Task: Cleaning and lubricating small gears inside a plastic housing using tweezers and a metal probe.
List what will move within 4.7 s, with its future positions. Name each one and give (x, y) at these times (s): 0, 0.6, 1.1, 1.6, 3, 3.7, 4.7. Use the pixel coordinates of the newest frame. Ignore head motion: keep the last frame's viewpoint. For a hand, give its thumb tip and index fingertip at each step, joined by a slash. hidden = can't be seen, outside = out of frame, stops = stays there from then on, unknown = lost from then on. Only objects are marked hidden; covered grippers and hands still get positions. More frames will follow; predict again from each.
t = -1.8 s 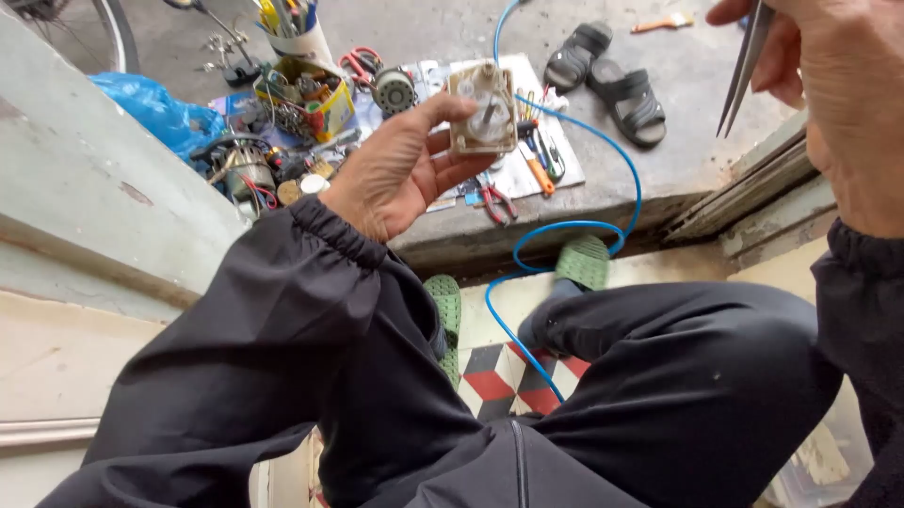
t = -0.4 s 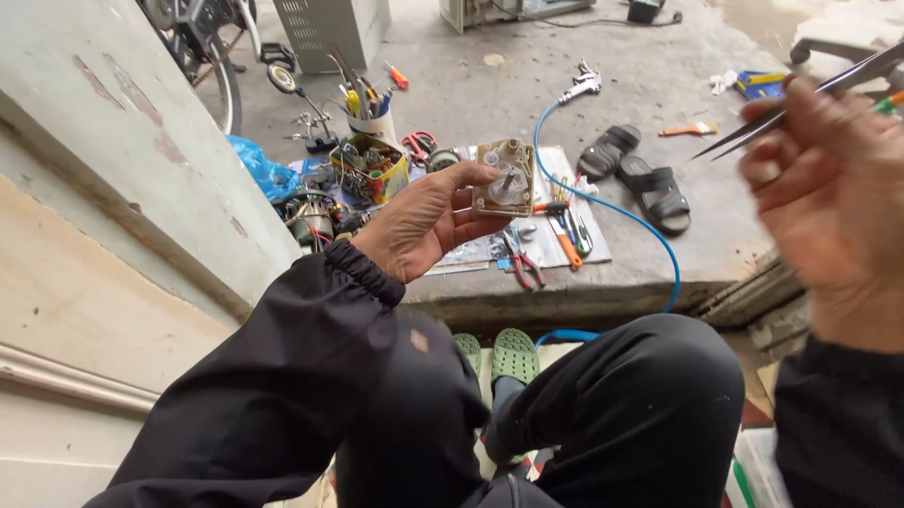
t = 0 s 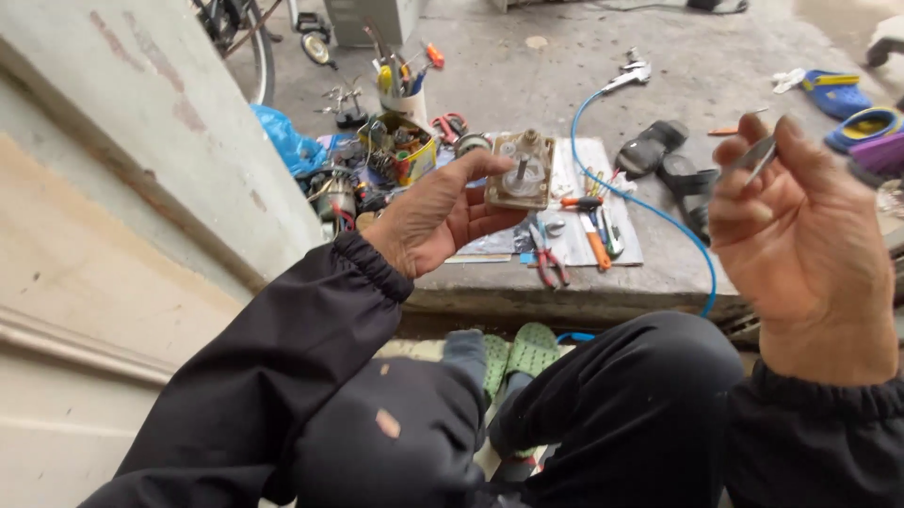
white plastic gear housing: (520, 169) (509, 176) (510, 186) (486, 201) (449, 325) (457, 333) (465, 337)
long metal tweezers: (756, 158) (836, 190) (740, 198) (692, 213) (532, 285) (535, 319) (528, 316)
left hand: (499, 166)/(512, 168) (491, 173)/(504, 175) (491, 185)/(507, 179) (465, 198)/(484, 198) (440, 334)/(444, 312) (446, 340)/(455, 323) (452, 340)/(465, 328)
right hand: (797, 127)/(759, 121) (852, 184)/(825, 157) (734, 207)/(726, 181) (644, 224)/(657, 204) (491, 299)/(508, 282) (488, 331)/(498, 310) (487, 335)/(495, 313)

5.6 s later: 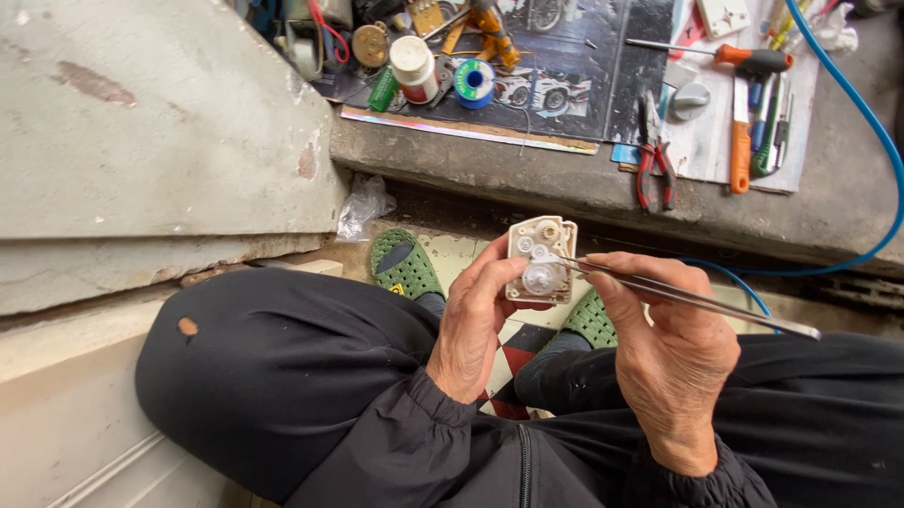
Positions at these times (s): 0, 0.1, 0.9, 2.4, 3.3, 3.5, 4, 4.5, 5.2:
right hand: (591, 289)/(621, 261) (587, 289)/(616, 262) (585, 291)/(615, 264) (625, 270)/(655, 266) (593, 275)/(624, 269) stops

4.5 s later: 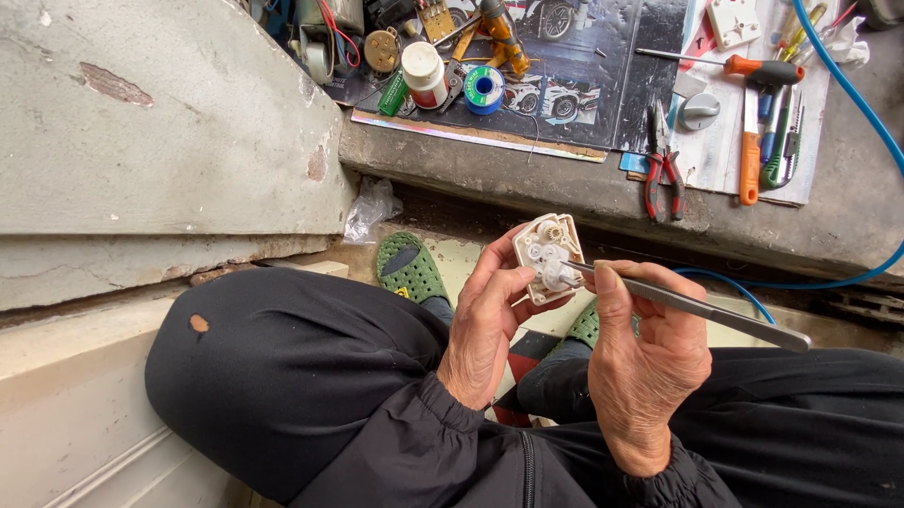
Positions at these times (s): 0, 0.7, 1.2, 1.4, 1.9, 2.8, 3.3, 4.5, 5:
long metal tweezers: (686, 303) (689, 295) (692, 291) (692, 288) (687, 288) (676, 289) (675, 284) (675, 285) (669, 298)
right hand: (596, 279)/(633, 267) (600, 275)/(630, 270) (601, 272)/(631, 266) (602, 270)/(632, 264) (598, 270)/(628, 264) (589, 274)/(619, 266) (588, 269)/(617, 263) (590, 272)/(619, 266) (581, 277)/(613, 270)

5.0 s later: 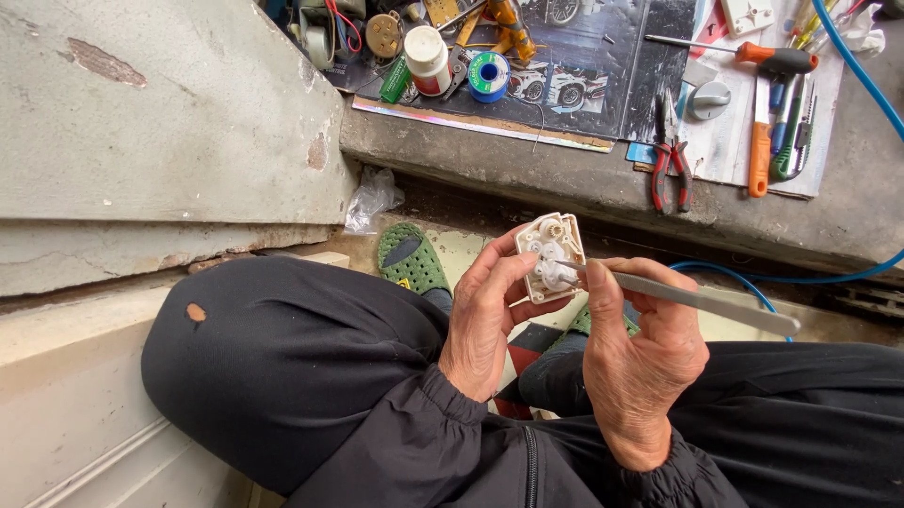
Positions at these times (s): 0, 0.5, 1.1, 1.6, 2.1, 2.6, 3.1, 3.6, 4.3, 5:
long metal tweezers: (678, 295) (667, 306) (663, 297) (654, 302) (655, 307) (652, 293) (650, 269) (680, 281) (699, 301) (696, 295)
left hand: (521, 265)/(537, 230) (521, 265)/(536, 232) (522, 267)/(536, 232) (537, 269)/(532, 233) (538, 269)/(535, 236) (538, 270)/(535, 239) (538, 272)/(535, 241) (537, 271)/(537, 243) (540, 271)/(552, 236) (539, 279)/(550, 244)
right hand: (587, 273)/(620, 265) (581, 276)/(610, 268) (580, 273)/(608, 265) (571, 276)/(600, 268) (572, 277)/(601, 270) (576, 277)/(601, 266) (577, 273)/(603, 257) (589, 278)/(619, 263) (622, 298)/(642, 277) (625, 290)/(639, 275)

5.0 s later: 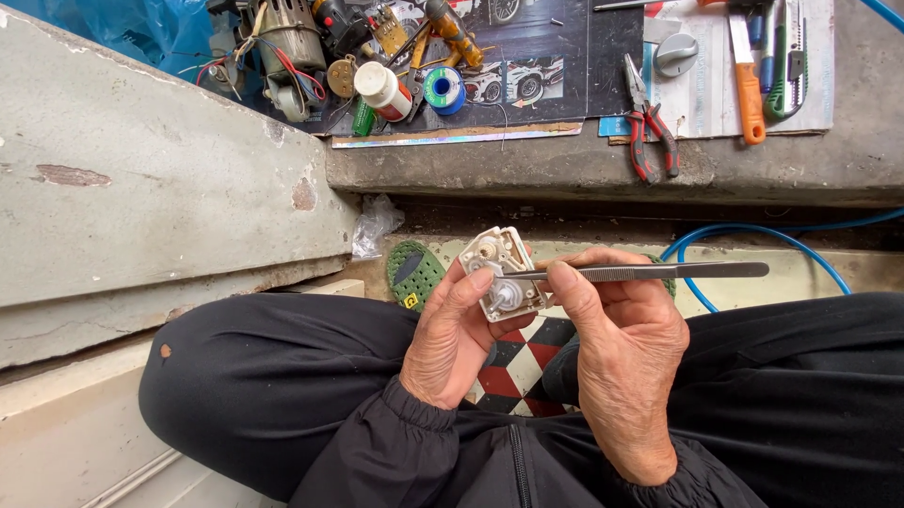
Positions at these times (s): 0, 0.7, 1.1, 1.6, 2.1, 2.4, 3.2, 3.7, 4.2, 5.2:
white plastic gear housing: (501, 272) (504, 273) (503, 274) (504, 274) (504, 276) (501, 276) (502, 281) (507, 290) (502, 296) (501, 300)
long metal tweezers: (631, 272) (633, 276) (632, 274) (634, 269) (628, 261) (627, 261) (614, 252) (607, 253) (594, 256) (589, 256)
left hand: (482, 281)/(501, 242) (485, 282)/(500, 243) (485, 283)/(500, 244) (486, 282)/(502, 245) (485, 284)/(499, 247) (485, 282)/(494, 252) (487, 287)/(498, 262) (490, 315)/(503, 261) (492, 327)/(493, 263) (495, 310)/(494, 268)
right hand: (555, 280)/(571, 262) (560, 281)/(575, 267) (556, 281)/(574, 263) (557, 277)/(575, 264) (559, 271)/(571, 258) (569, 268)/(578, 255) (568, 263)/(571, 253) (579, 260)/(577, 257) (582, 259)/(575, 257) (553, 271)/(555, 265)

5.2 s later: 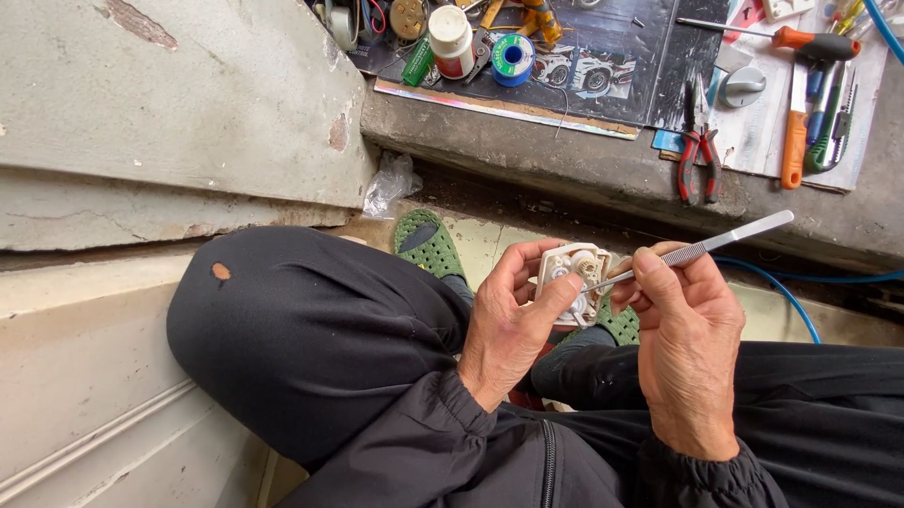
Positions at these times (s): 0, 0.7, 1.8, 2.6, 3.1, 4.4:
white plastic gear housing: (572, 282) (568, 275) (579, 273) (584, 269) (575, 268) (544, 164)
long metal tweezers: (688, 253) (691, 248) (707, 251) (716, 250) (726, 256) (649, 102)
left hand: (572, 290)/(565, 250) (555, 272)/(561, 251) (563, 295)/(567, 240) (551, 291)/(572, 235) (559, 285)/(566, 243) (530, 178)/(543, 148)
right hand: (644, 261)/(644, 256) (644, 256)/(644, 249) (658, 258)/(660, 249) (662, 259)/(665, 255) (675, 263)/(677, 251) (638, 126)/(641, 125)

